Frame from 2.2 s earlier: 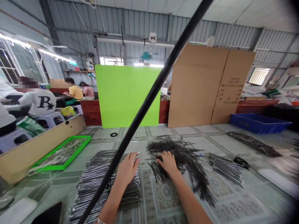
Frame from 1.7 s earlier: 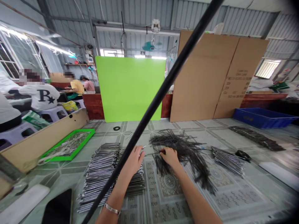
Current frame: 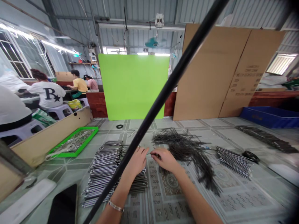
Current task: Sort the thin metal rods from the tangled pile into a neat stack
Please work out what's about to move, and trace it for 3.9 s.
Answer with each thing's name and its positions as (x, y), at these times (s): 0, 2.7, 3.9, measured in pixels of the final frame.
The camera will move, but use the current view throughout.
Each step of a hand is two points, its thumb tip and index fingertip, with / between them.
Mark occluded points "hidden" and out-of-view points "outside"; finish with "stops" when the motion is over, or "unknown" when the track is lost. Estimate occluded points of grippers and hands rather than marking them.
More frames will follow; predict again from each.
right hand: (153, 155)/(150, 155) (152, 145)/(153, 146) (164, 150)/(162, 149)

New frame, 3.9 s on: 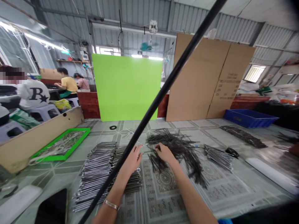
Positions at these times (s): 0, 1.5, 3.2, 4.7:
thin metal rod: (141, 147) (139, 141) hidden hidden
left hand: (141, 153)/(143, 146) (129, 145)/(124, 135) (127, 144)/(127, 141) (138, 148)/(137, 149)
right hand: (157, 150)/(156, 149) (152, 142)/(151, 141) (149, 140)/(149, 141) (157, 158)/(155, 157)

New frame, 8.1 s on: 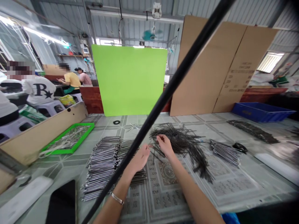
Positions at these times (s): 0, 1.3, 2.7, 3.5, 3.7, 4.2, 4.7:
thin metal rod: (148, 147) (140, 149) (124, 153) hidden hidden hidden hidden
left hand: (149, 148)/(152, 149) (139, 144)/(140, 143) (114, 137)/(114, 132) (134, 141)/(133, 136) (135, 142)/(136, 139) (145, 146)/(142, 145) (141, 145)/(139, 146)
right hand: (157, 136)/(157, 137) (144, 151)/(143, 151) (125, 156)/(123, 155) (145, 136)/(145, 138) (150, 133)/(150, 133) (151, 140)/(150, 140) (152, 147)/(152, 147)

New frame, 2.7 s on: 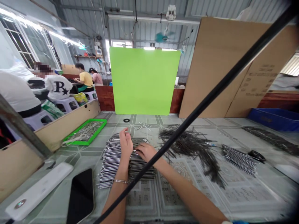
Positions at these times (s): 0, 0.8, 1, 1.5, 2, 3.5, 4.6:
thin metal rod: hidden hidden hidden (156, 143) (152, 141) (153, 137) (135, 139)
left hand: (128, 134)/(128, 128) (145, 138)/(145, 134) (147, 139)/(147, 137) (155, 145)/(153, 143) (152, 143)/(149, 145) (147, 142)/(143, 130) (119, 134)/(123, 130)
right hand: (136, 152)/(134, 151) (155, 136)/(154, 137) (160, 133)/(159, 133) (162, 139)/(161, 139) (161, 146)/(161, 147) (159, 141)/(157, 141) (141, 141)/(141, 141)

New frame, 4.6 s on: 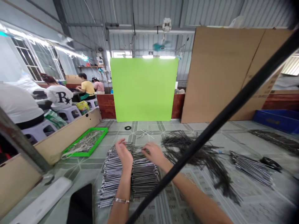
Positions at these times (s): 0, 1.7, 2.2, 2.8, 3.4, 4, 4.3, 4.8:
thin metal rod: hidden (154, 152) (150, 150) (153, 148) (155, 150) (149, 148) (141, 150) (138, 163)
left hand: (120, 144)/(124, 139) (154, 154)/(155, 150) (150, 152)/(150, 155) (147, 151)/(147, 155) (152, 153)/(150, 158) (138, 152)/(133, 140) (123, 149)/(121, 139) (124, 146)/(125, 140)
right hand: (143, 151)/(143, 150) (164, 146)/(162, 147) (169, 158)/(169, 156) (164, 149)/(161, 149) (164, 150)/(161, 151) (161, 148)/(158, 149) (151, 153)/(149, 152) (137, 165)/(136, 163)

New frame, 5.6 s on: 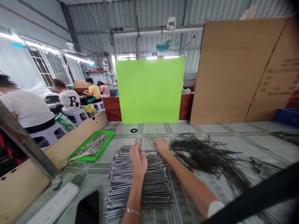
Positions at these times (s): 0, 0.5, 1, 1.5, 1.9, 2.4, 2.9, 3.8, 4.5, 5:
thin black strip: hidden hidden hidden hidden (175, 161) (175, 161) (182, 153) (178, 162) (177, 165) (177, 165)
left hand: (142, 151)/(142, 145) (152, 154)/(151, 147) (153, 154)/(151, 147) (166, 161)/(165, 158) (161, 158)/(160, 157) (163, 159)/(162, 159) (163, 159)/(162, 159) (164, 160)/(163, 161) (163, 160)/(158, 166) (164, 161)/(159, 166)
right hand: (155, 144)/(156, 146) (163, 152)/(162, 148) (166, 146)/(165, 145) (169, 159)/(169, 157) (177, 164)/(177, 161) (177, 163)/(176, 161) (182, 153)/(178, 152) (174, 160)/(172, 159) (173, 164)/(170, 164) (172, 164)/(170, 164)

